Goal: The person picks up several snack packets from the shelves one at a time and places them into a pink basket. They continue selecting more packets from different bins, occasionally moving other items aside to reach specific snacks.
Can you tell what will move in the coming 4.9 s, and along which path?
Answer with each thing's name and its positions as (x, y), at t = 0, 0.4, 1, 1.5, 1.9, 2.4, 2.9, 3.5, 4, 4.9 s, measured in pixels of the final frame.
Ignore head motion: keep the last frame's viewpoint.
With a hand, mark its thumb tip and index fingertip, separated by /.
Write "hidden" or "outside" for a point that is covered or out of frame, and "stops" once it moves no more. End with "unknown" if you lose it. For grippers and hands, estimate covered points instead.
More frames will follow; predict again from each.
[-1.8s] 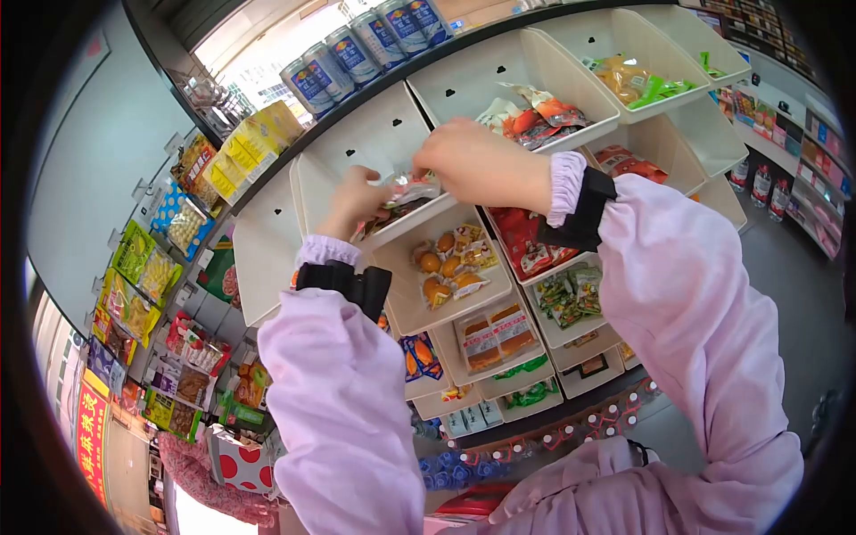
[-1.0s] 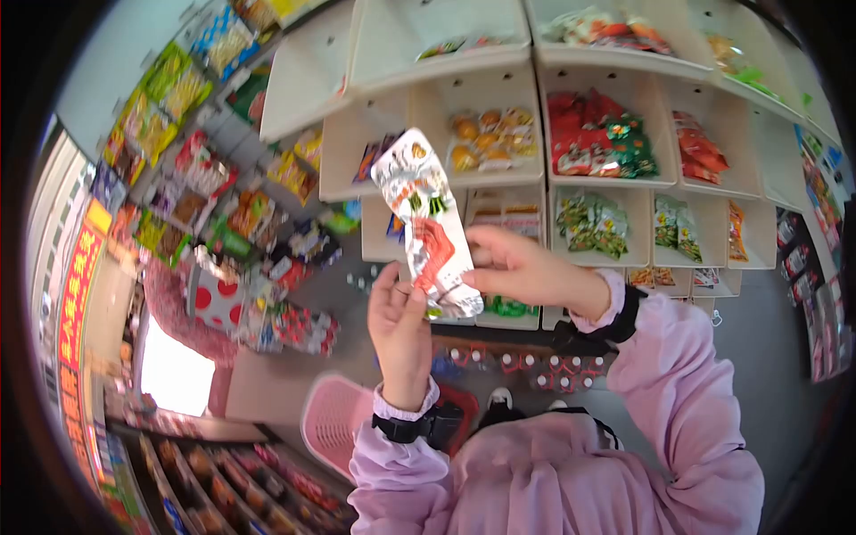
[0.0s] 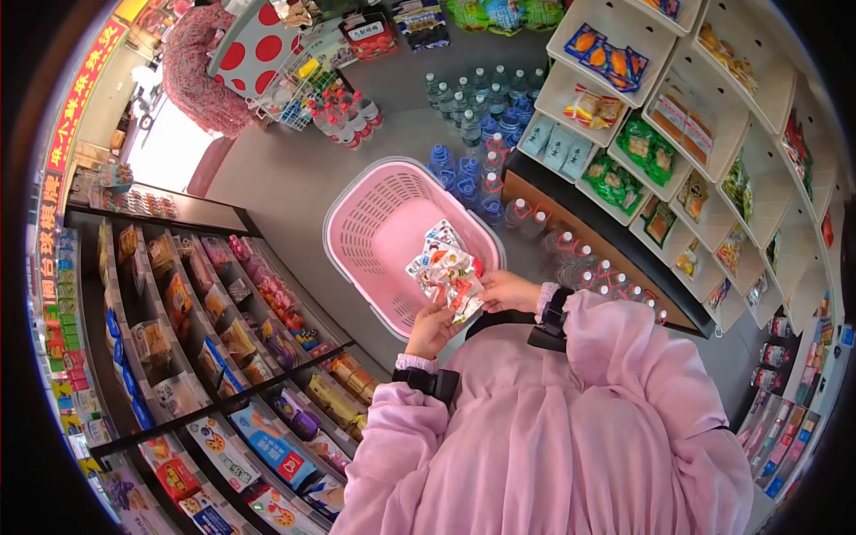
left hand: (451, 308)/(454, 299) (432, 314)/(431, 303) (434, 293)/(430, 286) (634, 210)/(634, 192) (826, 194)/(826, 180) unknown
right hand: (477, 296)/(471, 292) (444, 291)/(447, 295) (521, 275)/(511, 268) (715, 246)/(703, 232) unknown

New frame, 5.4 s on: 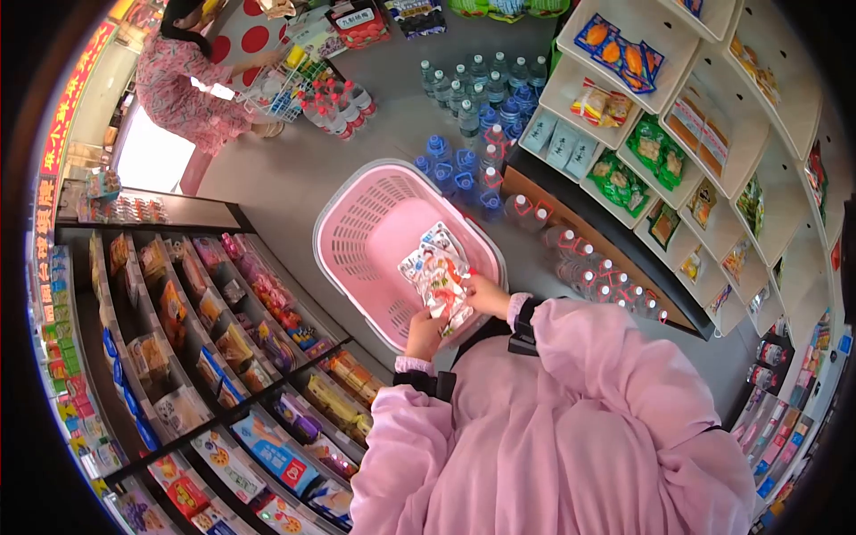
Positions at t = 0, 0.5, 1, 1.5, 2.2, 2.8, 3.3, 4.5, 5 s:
silver duck wing snack packet: (443, 290) (434, 279) (558, 365) hidden hidden hidden hidden hidden hidden
silver duck wing snack packet: hidden hidden hidden hidden hidden hidden (726, 183) (448, 266) (590, 335)
left hand: (446, 318)/(449, 310) (447, 313)/(448, 306) (503, 186)/(503, 184) unknown
right hand: (466, 300)/(461, 289) (451, 304)/(448, 304) (662, 240)/(649, 232) unknown

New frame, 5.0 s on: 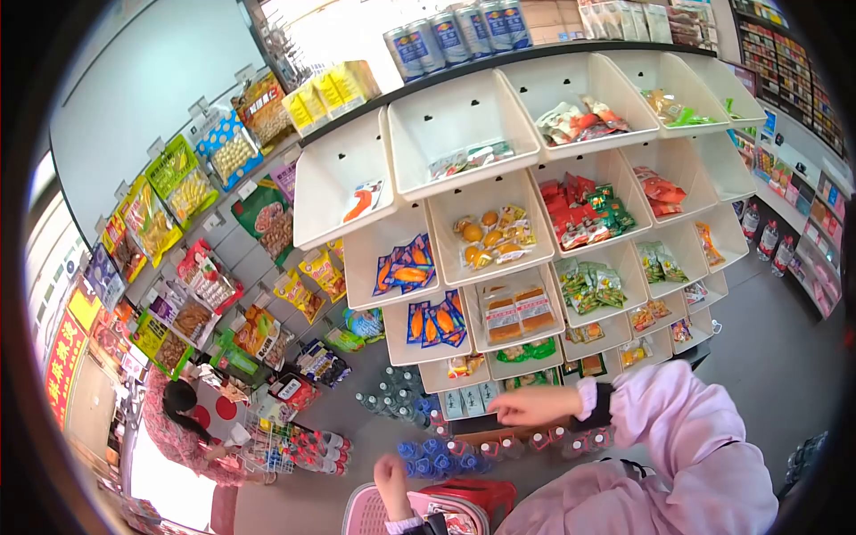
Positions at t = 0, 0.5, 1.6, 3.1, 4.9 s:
silver duck wing snack packet: (457, 162) (457, 162) (451, 172) (539, 318) (438, 511)
left hand: (398, 463)/(393, 456) (499, 246)/(494, 226) (427, 162)/(438, 140) (558, 340)/(547, 322) (430, 512)/(434, 510)
right hand: (506, 423)/(493, 414) (626, 232)/(606, 221) (474, 171)/(465, 164) (609, 330)/(593, 315) (459, 517)/(448, 515)

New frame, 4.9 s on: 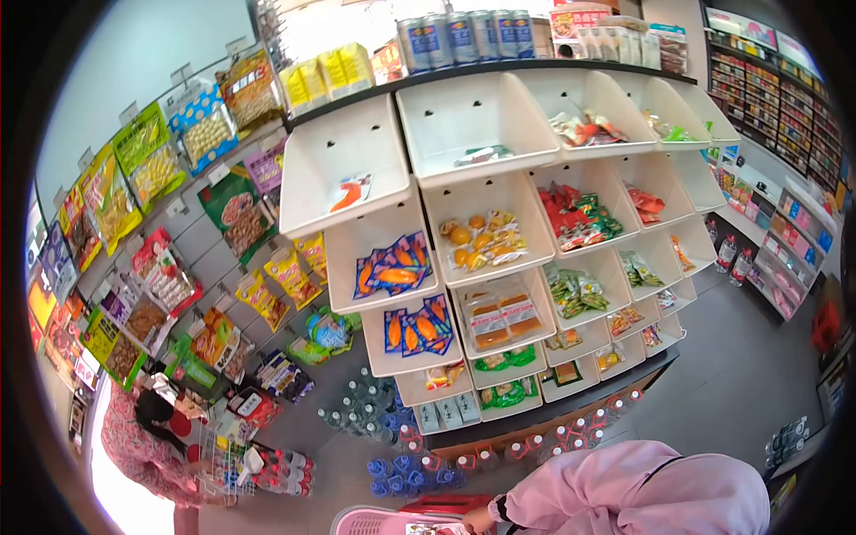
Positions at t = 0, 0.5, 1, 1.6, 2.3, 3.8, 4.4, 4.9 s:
cream and orange snack packet: (597, 123) (597, 123) (597, 123) (604, 125) (605, 118) outside (447, 530) hidden
left hand: (426, 531)/(429, 529) (389, 459)/(380, 448) (545, 324)/(542, 296) (624, 125)/(615, 103) (612, 109)/(610, 109) outside (434, 525)/(433, 524) unknown
right hand: (463, 533)/(450, 532) (502, 429)/(489, 429) (620, 242)/(605, 239) (642, 126)/(635, 120) (642, 128)/(639, 127) outside (469, 531)/(461, 530) unknown

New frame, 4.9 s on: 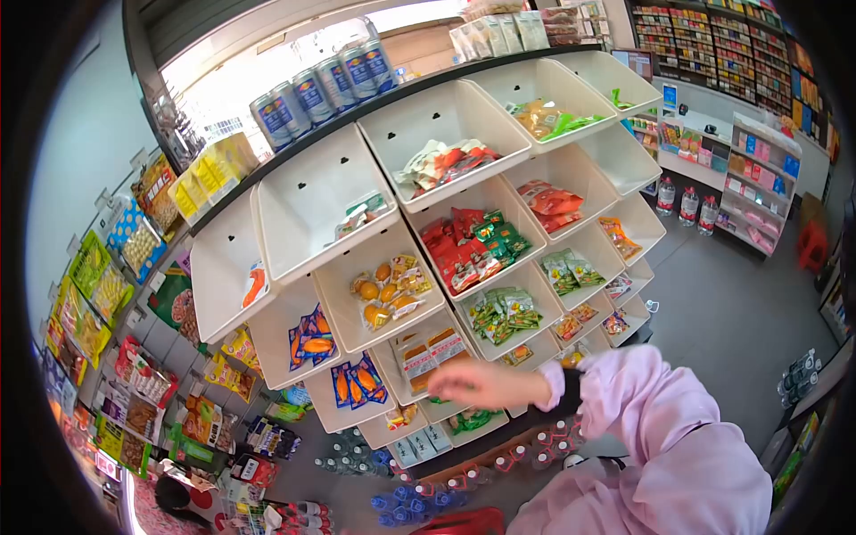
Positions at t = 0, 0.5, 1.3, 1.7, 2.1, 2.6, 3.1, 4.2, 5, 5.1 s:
cream and orange snack packet: (448, 158) (436, 164) (400, 142) (380, 197) (400, 457) outside outside hidden hidden hidden
cream and orange snack packet: hidden hidden hidden hidden hidden hidden hidden (492, 146) (464, 143) (462, 138)

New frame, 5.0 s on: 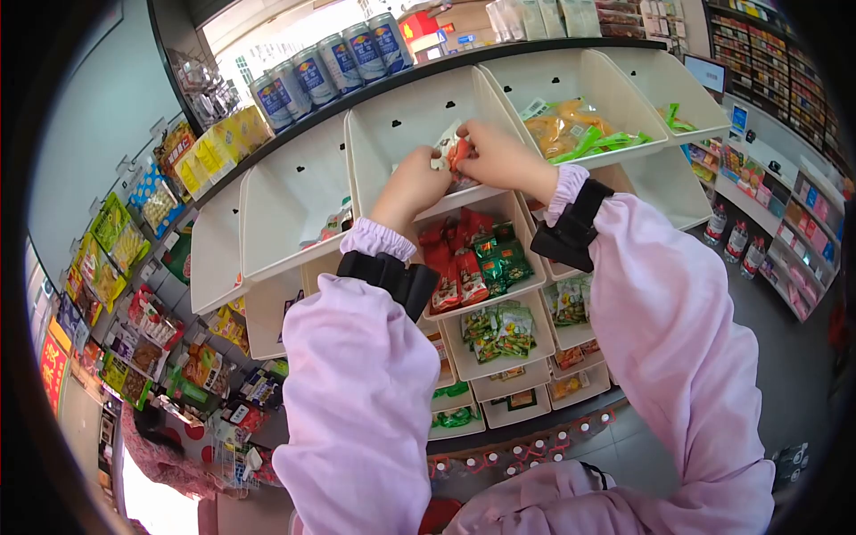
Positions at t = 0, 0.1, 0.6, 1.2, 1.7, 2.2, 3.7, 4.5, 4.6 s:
cream and orange snack packet: (455, 151) (451, 146) (360, 232) (344, 507) outside outside hidden hidden hidden
cream and orange snack packet: hidden hidden hidden hidden hidden hidden (433, 173) (427, 130) (421, 120)
left hand: (445, 173)/(435, 159) (444, 166)/(434, 145) (368, 261)/(336, 227) (352, 522)/(332, 512) outside outside/(358, 532) (415, 183)/(406, 162) (404, 143)/(385, 127) (399, 143)/(373, 127)
right hand: (460, 158)/(463, 139) (457, 147)/(456, 124) (404, 249)/(395, 195) (362, 515)/(354, 508) outside (387, 524)/(385, 525) (459, 182)/(448, 173) (447, 134)/(444, 112) (444, 129)/(443, 100)

